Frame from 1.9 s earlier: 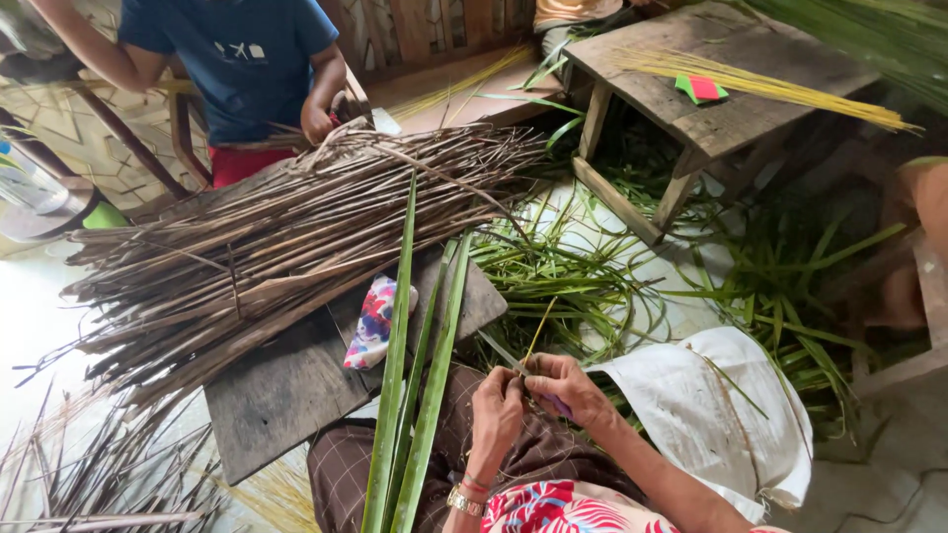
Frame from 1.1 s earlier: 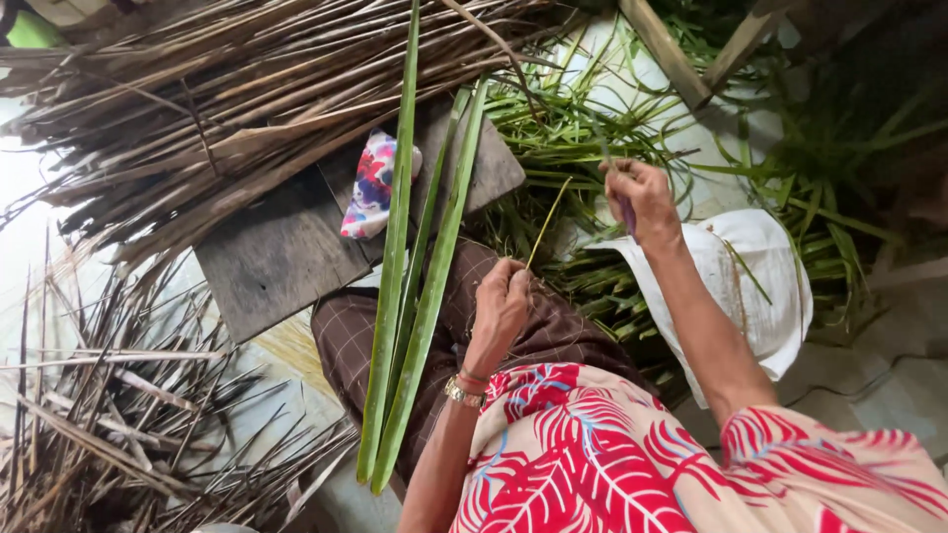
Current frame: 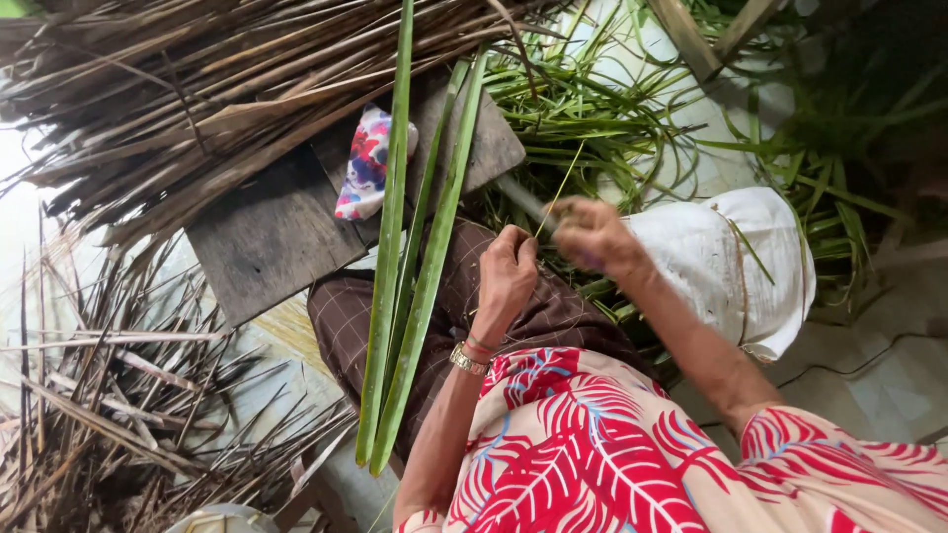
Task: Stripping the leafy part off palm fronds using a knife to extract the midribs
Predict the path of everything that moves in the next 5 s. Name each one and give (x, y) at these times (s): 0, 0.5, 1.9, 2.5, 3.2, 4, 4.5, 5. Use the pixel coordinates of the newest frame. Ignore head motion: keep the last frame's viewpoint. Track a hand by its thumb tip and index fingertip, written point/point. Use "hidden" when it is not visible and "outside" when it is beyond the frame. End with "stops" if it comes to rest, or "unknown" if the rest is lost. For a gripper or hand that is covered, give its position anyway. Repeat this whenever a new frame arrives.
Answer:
knife with purple handle: (548, 221) (579, 199) (552, 220) (606, 228) (648, 234) (620, 267) (616, 271) (654, 245)
thin yellow-green palm midrib: (535, 237) (537, 257) (490, 298) (470, 340) (419, 263) (140, 276) hidden hidden
left hand: (532, 244)/(536, 245) (536, 257)/(539, 264) (528, 245)/(531, 246) (531, 276)/(523, 267) (417, 298)/(401, 281) (72, 343)/(117, 286) unknown
right hand: (562, 236)/(556, 213) (578, 196)/(569, 187) (549, 230)/(540, 215) (621, 142)/(616, 130) (639, 214)/(639, 212) (615, 255)/(614, 259) (609, 260)/(609, 267) (645, 230)/(648, 233)

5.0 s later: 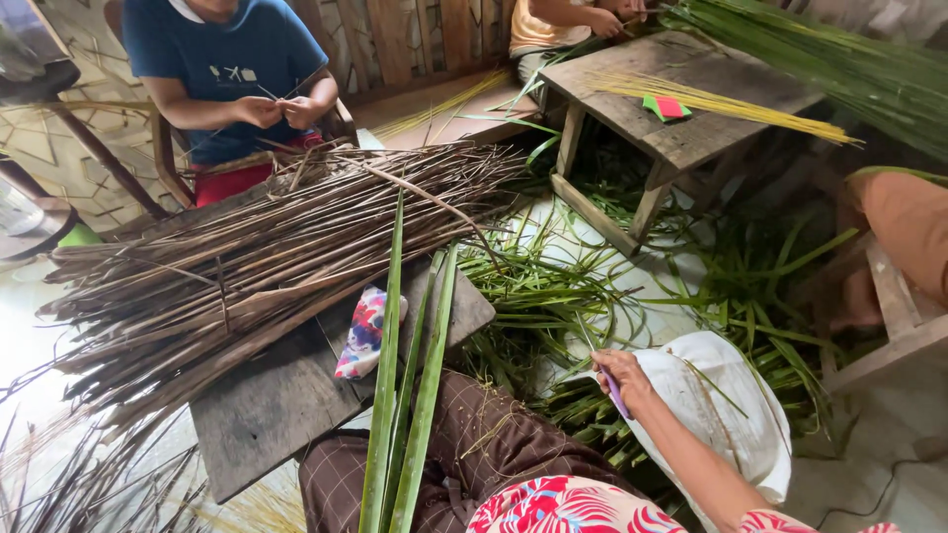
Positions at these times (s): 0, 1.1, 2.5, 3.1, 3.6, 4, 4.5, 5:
knife with purple handle: (603, 366) (589, 357) (527, 379) (530, 388) (526, 384) (517, 370) (512, 387) (519, 385)
green palm leaflet with midrib: hidden hidden hidden (362, 359) (382, 339) (451, 304) (488, 297) (500, 299)
long green palm leaflet: (387, 378) (387, 378) (387, 378) (368, 365) (365, 363) (354, 364) stops
left hand: (16, 435)/outside outside outside outside (337, 507)/(339, 503) (437, 428)/(419, 414) (450, 372)/(447, 372) (465, 372)/(462, 375)
right hand: (592, 353)/(595, 356) (575, 347)/(576, 351) (522, 372)/(519, 374) (524, 380)/(521, 383) (527, 385)/(522, 380) (523, 386)/(519, 369) (513, 400)/(510, 383) (522, 394)/(519, 383)

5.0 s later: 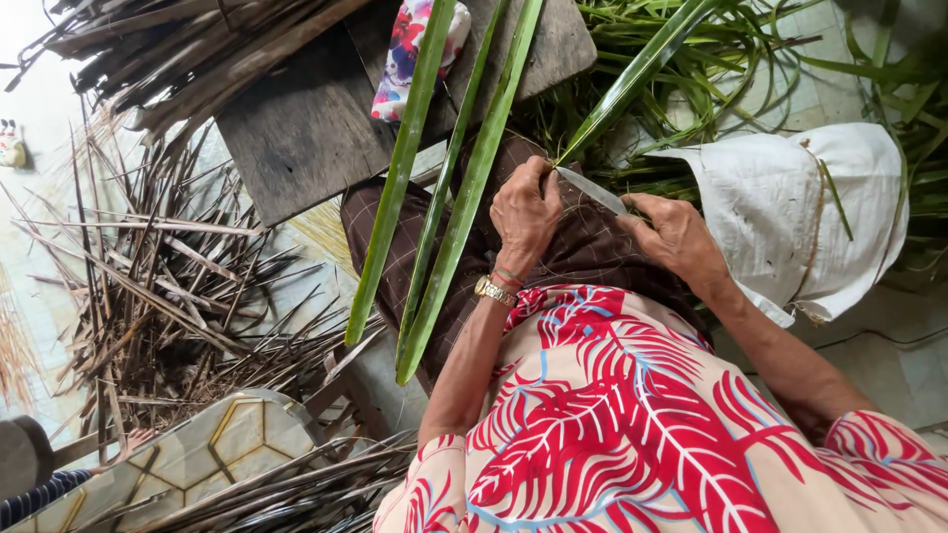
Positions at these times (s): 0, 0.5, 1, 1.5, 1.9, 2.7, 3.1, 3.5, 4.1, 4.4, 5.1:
knife with purple handle: (619, 206) (623, 208) (597, 170) (719, 105) (799, 97) (843, 131) (664, 136) (651, 144) (699, 75) (710, 93) (631, 164)
green palm leaflet with midrib: (637, 74) (628, 89) (647, 95) (649, 136) (651, 141) outside (692, 64) outside outside (662, 31) (712, 56)
left hand: (554, 173)/(549, 175) (559, 186)/(555, 187) (575, 209)/(569, 211) (480, 254)/(475, 261) (399, 260)/(393, 253) (443, 145)/(442, 133) (620, 160)/(622, 161) (626, 158)/(631, 154) (613, 161)/(616, 154) (611, 141)/(620, 143) (622, 163)/(635, 166)
right hand: (620, 218)/(619, 202) (624, 218)/(621, 207) (597, 179)/(600, 168) (718, 100)/(721, 118) (800, 99)/(797, 113) (833, 111)/(825, 123) (647, 135)/(638, 150) (613, 144)/(626, 150) (680, 64)/(693, 76) (709, 107)/(707, 84) (631, 176)/(631, 146)

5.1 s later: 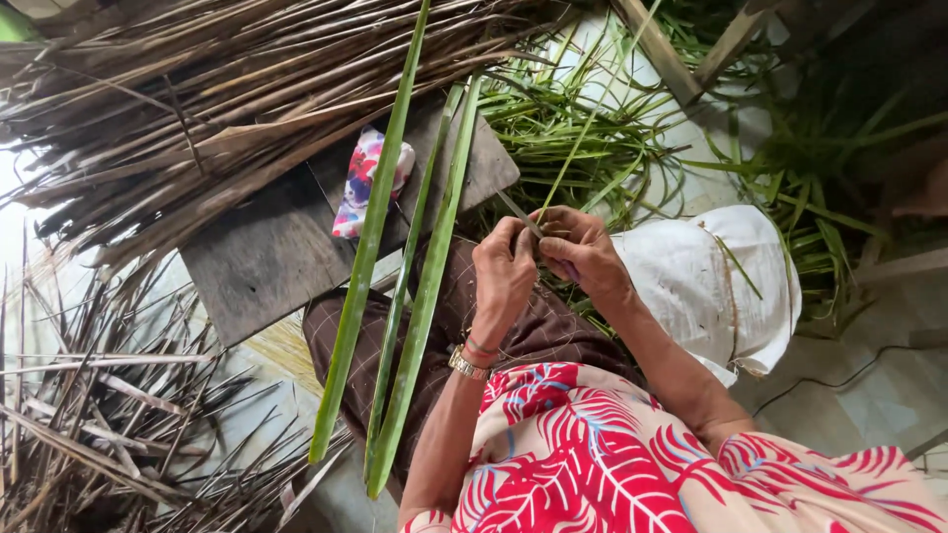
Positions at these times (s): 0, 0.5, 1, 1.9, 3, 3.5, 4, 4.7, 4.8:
knife with purple handle: (536, 232) (522, 239) (565, 207) (582, 192) (621, 191) (618, 220) (509, 271) (545, 216) (552, 208)
green palm leaflet with midrib: (575, 148) (565, 147) (568, 168) (527, 234) hidden hidden (547, 180) (548, 186) (548, 199)
left hand: (527, 232)/(537, 233) (514, 244)/(524, 235) (511, 266)/(513, 271) (405, 389)/(410, 386) unknown
right hand: (538, 241)/(534, 219) (523, 244)/(520, 230) (559, 193)/(552, 186) (577, 174)/(570, 169) (625, 162)/(621, 162) (590, 212)/(610, 211) (512, 283)/(503, 255) (544, 218)/(536, 212) (551, 208)/(542, 201)

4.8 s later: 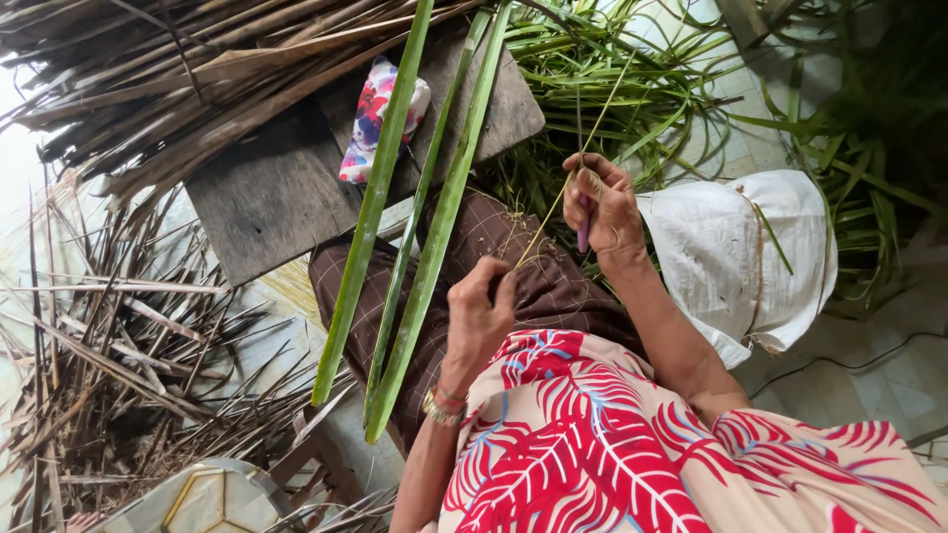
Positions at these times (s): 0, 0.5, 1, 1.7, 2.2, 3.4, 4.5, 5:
knife with purple handle: (582, 170) (618, 154) (569, 199) (571, 178) (591, 160) (556, 188) (521, 234) (524, 227)
green palm leaflet with midrib: (579, 160) (553, 206) (523, 242) (487, 272) (492, 259) (496, 242) (506, 236) (499, 272)
left hand: (515, 275)/(517, 279) (426, 334)/(429, 330) (509, 267)/(511, 268) (438, 343)/(439, 338) (374, 399)/(375, 393) (471, 282)/(475, 281) (496, 261)/(496, 258) (480, 319)/(478, 313)
right hand: (581, 170)/(572, 162) (616, 146)/(606, 140) (564, 197)/(555, 188) (573, 172)/(560, 164) (594, 152)/(581, 146) (543, 181)/(536, 169) (514, 241)/(512, 232) (518, 231)/(521, 224)

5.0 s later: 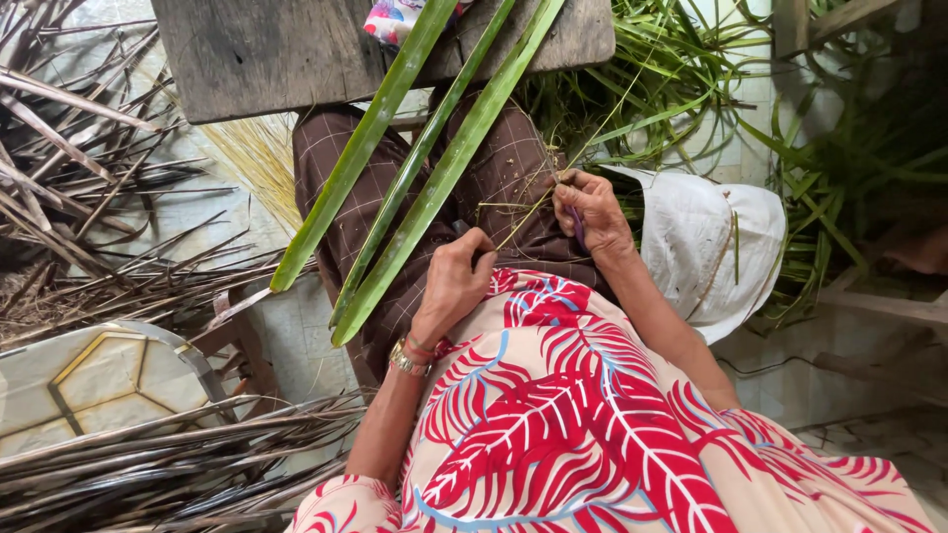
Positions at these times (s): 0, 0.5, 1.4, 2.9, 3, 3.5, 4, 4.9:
knife with purple handle: (564, 185) (596, 173) (573, 174) (572, 199) (580, 189) (632, 141) (607, 179) (583, 173)
green palm leaflet with midrib: (526, 221) (519, 220) (524, 208) (548, 198) (552, 194) (550, 190) (543, 185) (538, 197)
left hand: (493, 260)/(493, 253) (451, 276)/(453, 270) (482, 245)/(480, 243) (509, 232)/(513, 232) (506, 237)/(510, 236) (444, 261)/(449, 259) (473, 242)/(472, 234) (468, 238)/(472, 248)
right hand: (557, 186)/(562, 181) (594, 158)/(599, 159) (570, 172)/(565, 171) (560, 198)/(552, 183) (572, 183)/(566, 169) (630, 136)/(629, 136) (602, 164)/(596, 152) (582, 175)/(578, 168)

